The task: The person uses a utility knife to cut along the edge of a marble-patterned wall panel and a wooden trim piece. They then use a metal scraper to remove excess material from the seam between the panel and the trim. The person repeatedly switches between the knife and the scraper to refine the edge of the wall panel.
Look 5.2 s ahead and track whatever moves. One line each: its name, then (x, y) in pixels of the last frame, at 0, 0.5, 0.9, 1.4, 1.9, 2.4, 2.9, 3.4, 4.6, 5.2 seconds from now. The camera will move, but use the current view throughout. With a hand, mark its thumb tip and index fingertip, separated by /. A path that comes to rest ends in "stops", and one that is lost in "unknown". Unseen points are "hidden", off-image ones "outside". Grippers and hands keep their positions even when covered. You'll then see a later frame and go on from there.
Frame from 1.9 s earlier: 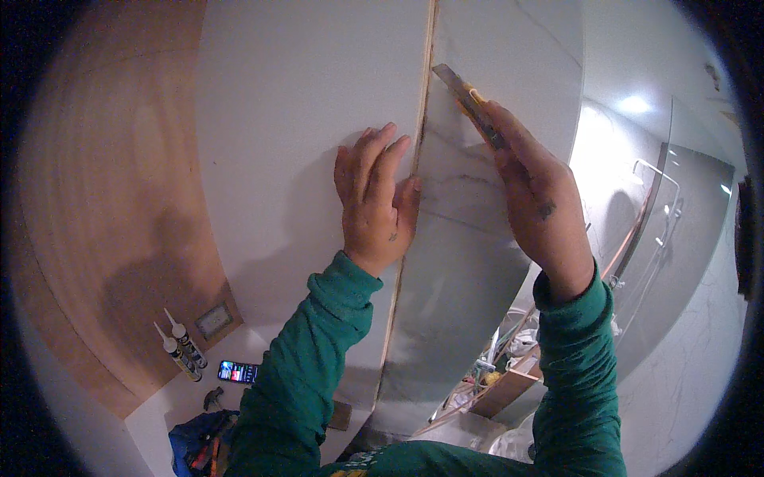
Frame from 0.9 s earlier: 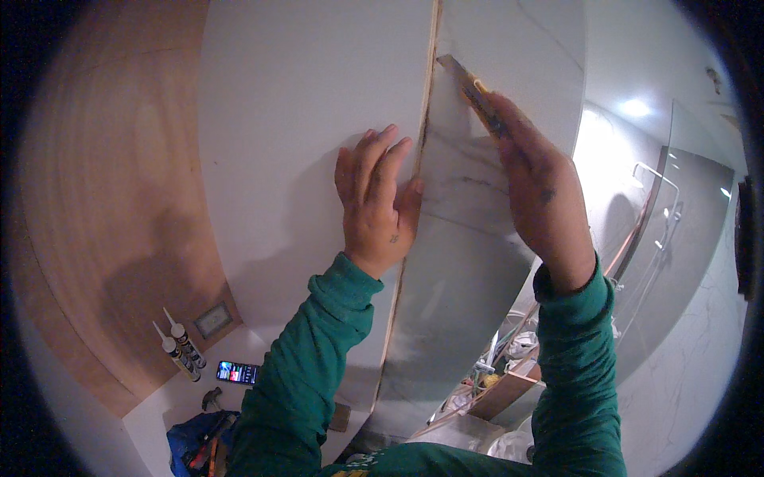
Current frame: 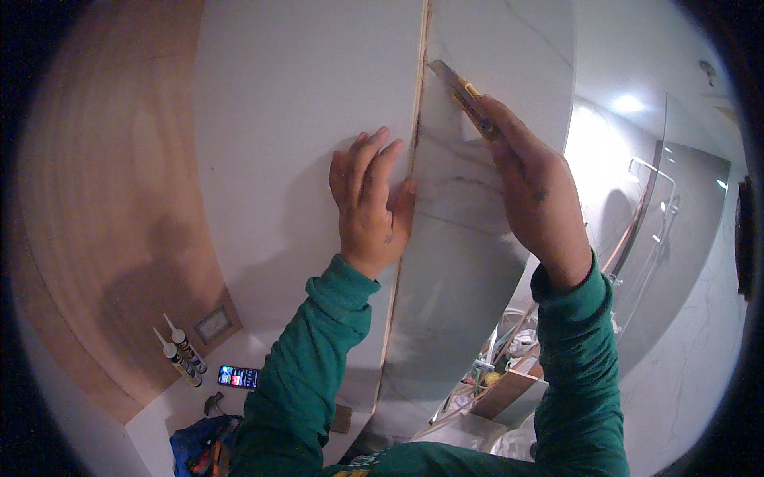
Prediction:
yellow utility knife: (464, 98) (468, 97) (468, 95) (473, 90) (458, 121) (453, 143) (449, 167) (449, 187) (565, 261) (507, 307)
right hand: (498, 143)/(489, 109) (503, 140)/(492, 108) (503, 139)/(495, 106) (508, 133)/(496, 101) (489, 170)/(480, 130) (482, 193)/(474, 149) (476, 219)/(470, 172) (472, 237)/(466, 189) (551, 280)/(549, 260) (494, 314)/(493, 302)

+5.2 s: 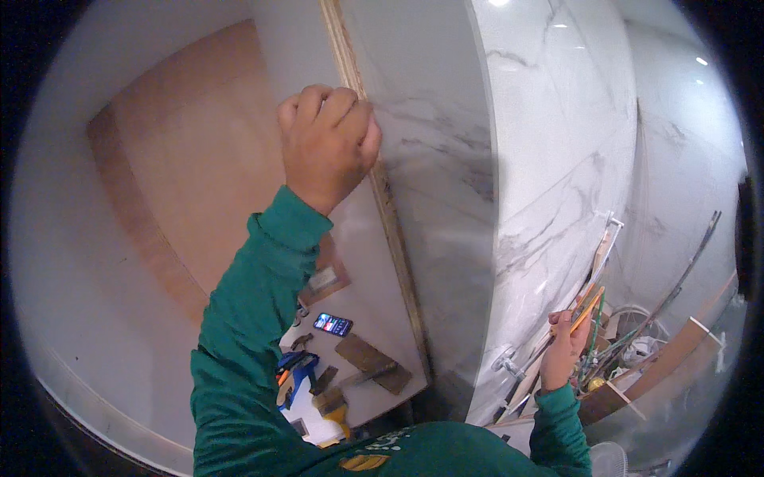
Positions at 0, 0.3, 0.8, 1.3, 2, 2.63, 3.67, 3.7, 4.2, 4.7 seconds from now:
yellow utility knife: (587, 308) (586, 290) (577, 285) (573, 283) (569, 282) (571, 281) (569, 283) (569, 282) (567, 279) (576, 278)
left hand: (368, 119)/(366, 111) (350, 97)/(348, 92) (346, 83)/(346, 80) (354, 145)/(359, 129) (327, 156)/(360, 132) (364, 109)/(361, 87) (321, 12)/outside (328, 19)/(331, 1) (341, 147)/(342, 148) (395, 377)/(394, 376)
right hand: (567, 312)/(575, 297) (568, 300)/(574, 286) (562, 298)/(572, 284) (558, 299)/(568, 283) (555, 300)/(563, 285) stops

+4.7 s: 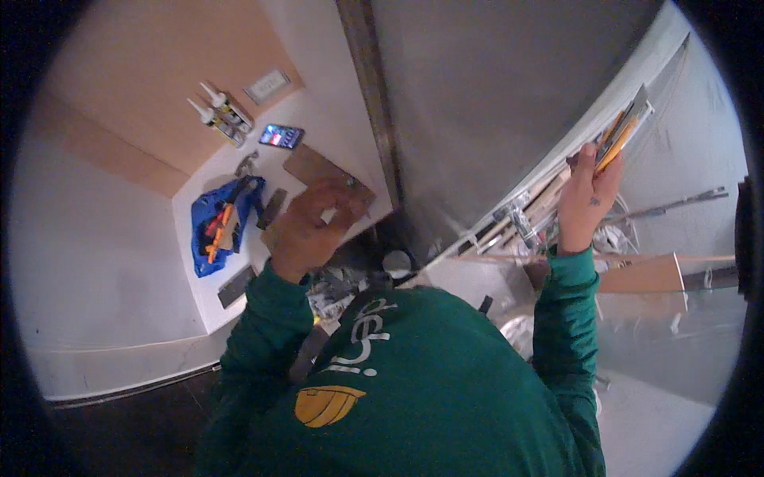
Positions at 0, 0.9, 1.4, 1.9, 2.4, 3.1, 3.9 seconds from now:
left hand: (351, 209)/(350, 208) (436, 274)/(433, 268) (372, 264)/(379, 253) unknown

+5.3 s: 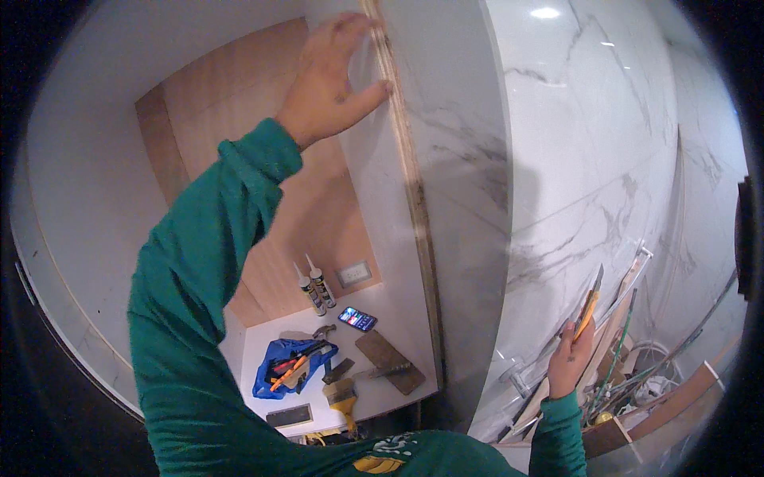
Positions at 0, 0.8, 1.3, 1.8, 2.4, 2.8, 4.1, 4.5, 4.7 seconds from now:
left hand: (387, 68)/(387, 34) (396, 53)/(355, 3) (389, 37)/(347, 1) (390, 50)/(346, 2) (387, 48)/(345, 4) (383, 44)/(345, 3) (385, 40)/outside (382, 41)/(355, 3) (378, 48)/(385, 24)

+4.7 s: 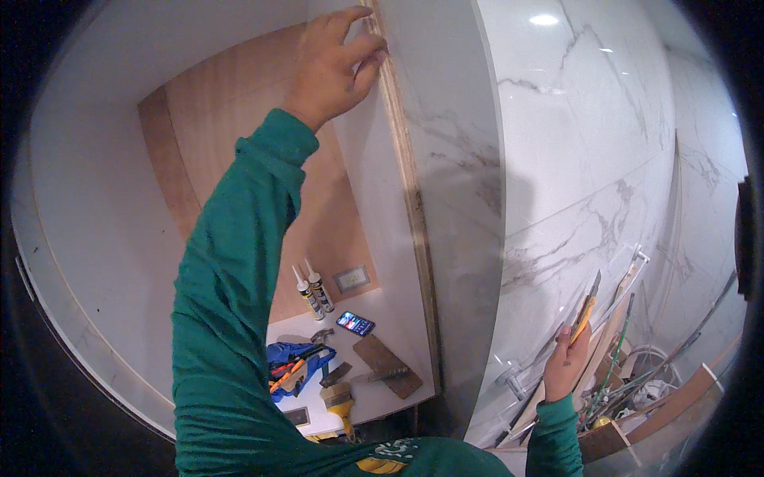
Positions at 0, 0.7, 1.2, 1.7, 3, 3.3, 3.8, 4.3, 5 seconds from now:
yellow utility knife: (587, 312) (589, 313) (592, 310) (589, 311) (590, 310) (589, 311) (610, 319) (589, 433) (397, 386)
left hand: (377, 57)/(383, 33) (349, 66)/(388, 52) (348, 60)/(390, 49) (362, 75)/(397, 66) (365, 75)/(388, 49) (383, 95)/(388, 71) (413, 194)/(408, 186) (419, 440)/(421, 435) (411, 413)/(413, 413)
right hand: (568, 328)/(578, 317) (571, 329)/(582, 317) (572, 329)/(584, 317) (570, 328)/(579, 317) (571, 327)/(580, 316) (570, 327)/(582, 315) (587, 333)/(595, 326) (570, 451)/(566, 438) (398, 401)/(395, 402)

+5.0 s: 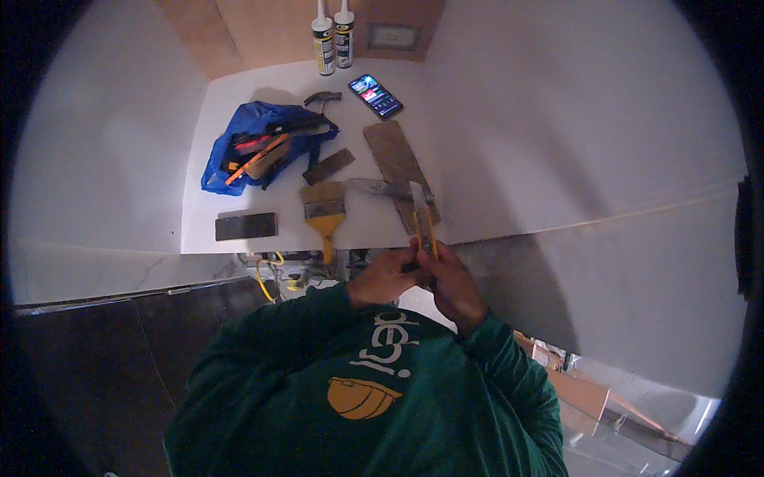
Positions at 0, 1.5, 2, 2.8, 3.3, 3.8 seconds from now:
yellow utility knife: (424, 224) (333, 186) (342, 188) (354, 192) (349, 188) (352, 184)
metal scraper: (388, 190) (414, 184) (483, 265) (715, 340) hidden hidden
left hand: (431, 274)/(429, 269) (350, 211)/(351, 211) (378, 214)/(370, 216) (388, 205)/(379, 202) (380, 208)/(372, 204) (381, 220)/(374, 215)
right hand: (422, 251)/(411, 244) (420, 208)/(428, 196) (460, 297)/(458, 287) (641, 350)/(663, 282) unknown

